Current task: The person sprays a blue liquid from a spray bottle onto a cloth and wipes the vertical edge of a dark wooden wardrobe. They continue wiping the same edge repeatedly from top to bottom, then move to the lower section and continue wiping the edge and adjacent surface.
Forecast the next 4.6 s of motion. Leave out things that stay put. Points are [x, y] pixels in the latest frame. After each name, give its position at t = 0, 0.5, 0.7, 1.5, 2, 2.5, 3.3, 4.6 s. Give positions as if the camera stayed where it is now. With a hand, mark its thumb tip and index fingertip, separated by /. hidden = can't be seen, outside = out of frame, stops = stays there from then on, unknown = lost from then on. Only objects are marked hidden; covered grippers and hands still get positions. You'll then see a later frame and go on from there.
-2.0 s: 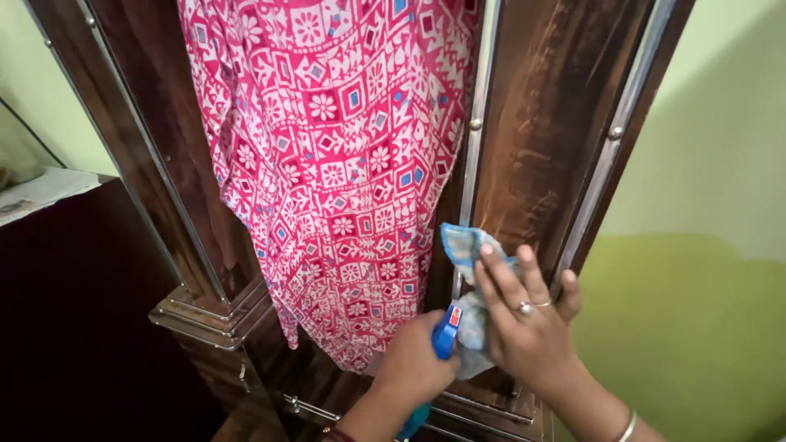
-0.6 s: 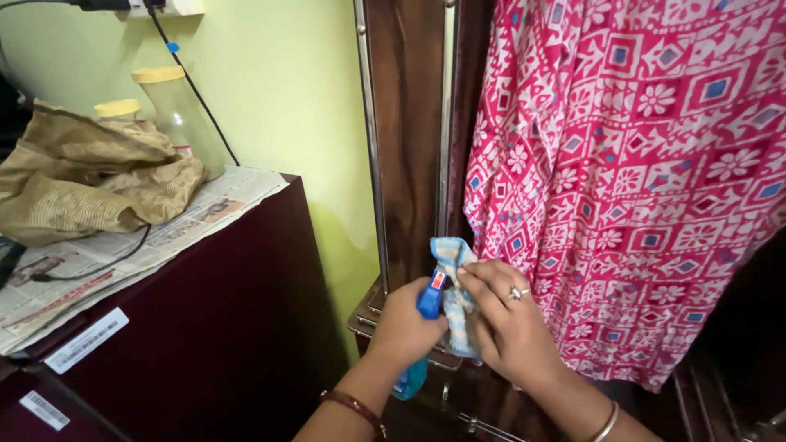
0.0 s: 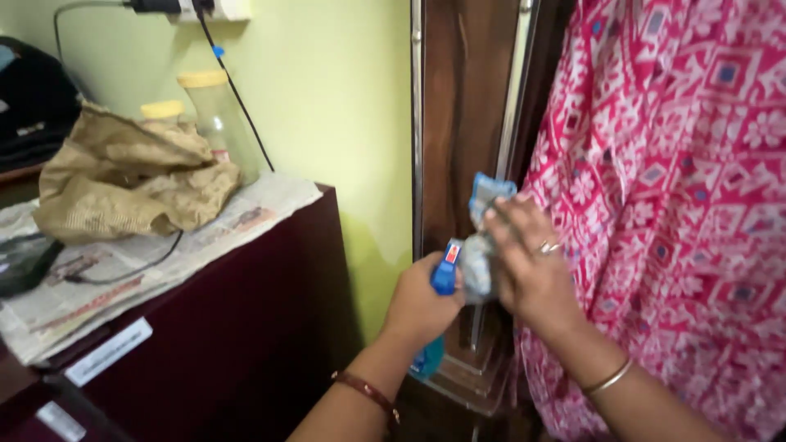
blue spray bottle: [442, 287] [432, 270] [430, 258] [442, 189] [435, 184] [432, 187] [441, 198] [405, 251]
light blue checked cloth: [485, 236] [482, 257] [475, 255] [464, 170] [468, 170] [468, 181] [473, 249] [439, 307]
left hand: [461, 288]/[457, 279] [451, 267]/[434, 262] [447, 253]/[432, 249] [458, 181]/[449, 174] [452, 178]/[443, 171] [451, 176]/[443, 173] [456, 190]/[439, 182] [424, 238]/[416, 230]
right hand: [498, 257]/[491, 218] [497, 274]/[498, 227] [493, 272]/[495, 225] [483, 188]/[475, 140] [470, 199]/[477, 144] [456, 207]/[476, 159] [456, 274]/[476, 231] [456, 328]/[440, 281]

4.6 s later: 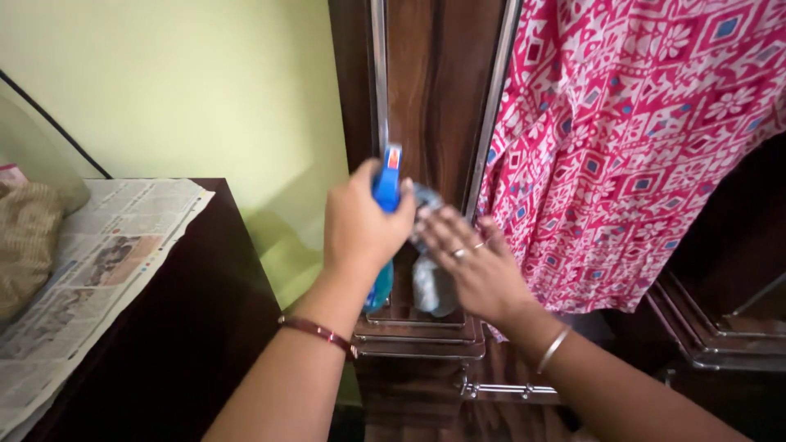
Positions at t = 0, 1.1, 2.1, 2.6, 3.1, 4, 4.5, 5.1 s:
blue spray bottle: [386, 204] [383, 216] [387, 219] [388, 218] [387, 220] [388, 223] [386, 226] [399, 191]
light blue checked cloth: [429, 248] [446, 232] [445, 258] [450, 250] [443, 230] [434, 260] [437, 259] [449, 139]
left hand: [408, 178]/[388, 171] [401, 196]/[385, 204] [406, 198]/[391, 205] [408, 199]/[390, 205] [406, 201]/[388, 206] [408, 204]/[388, 208] [405, 206]/[388, 209] [421, 171]/[403, 160]
right hand: [453, 263]/[421, 219] [472, 264]/[444, 212] [471, 280]/[439, 234] [476, 272]/[455, 224] [440, 262]/[426, 205] [432, 278]/[428, 222] [436, 278]/[431, 225] [427, 162]/[460, 89]

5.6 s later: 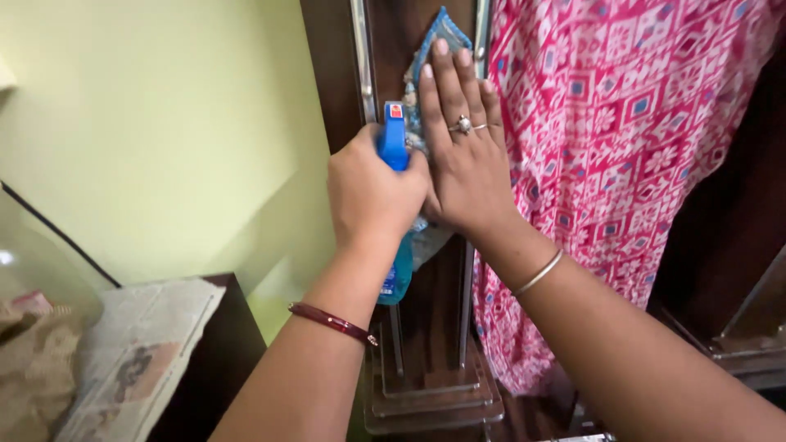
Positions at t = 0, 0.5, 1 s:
blue spray bottle: [394, 163] [387, 133] [380, 119]
light blue checked cloth: [432, 125] [420, 119] [421, 154]
left hand: [416, 148]/[396, 151] [408, 117]/[387, 123] [401, 103]/[374, 110]
right hand: [415, 145]/[430, 67] [413, 125]/[415, 50] [427, 154]/[441, 84]

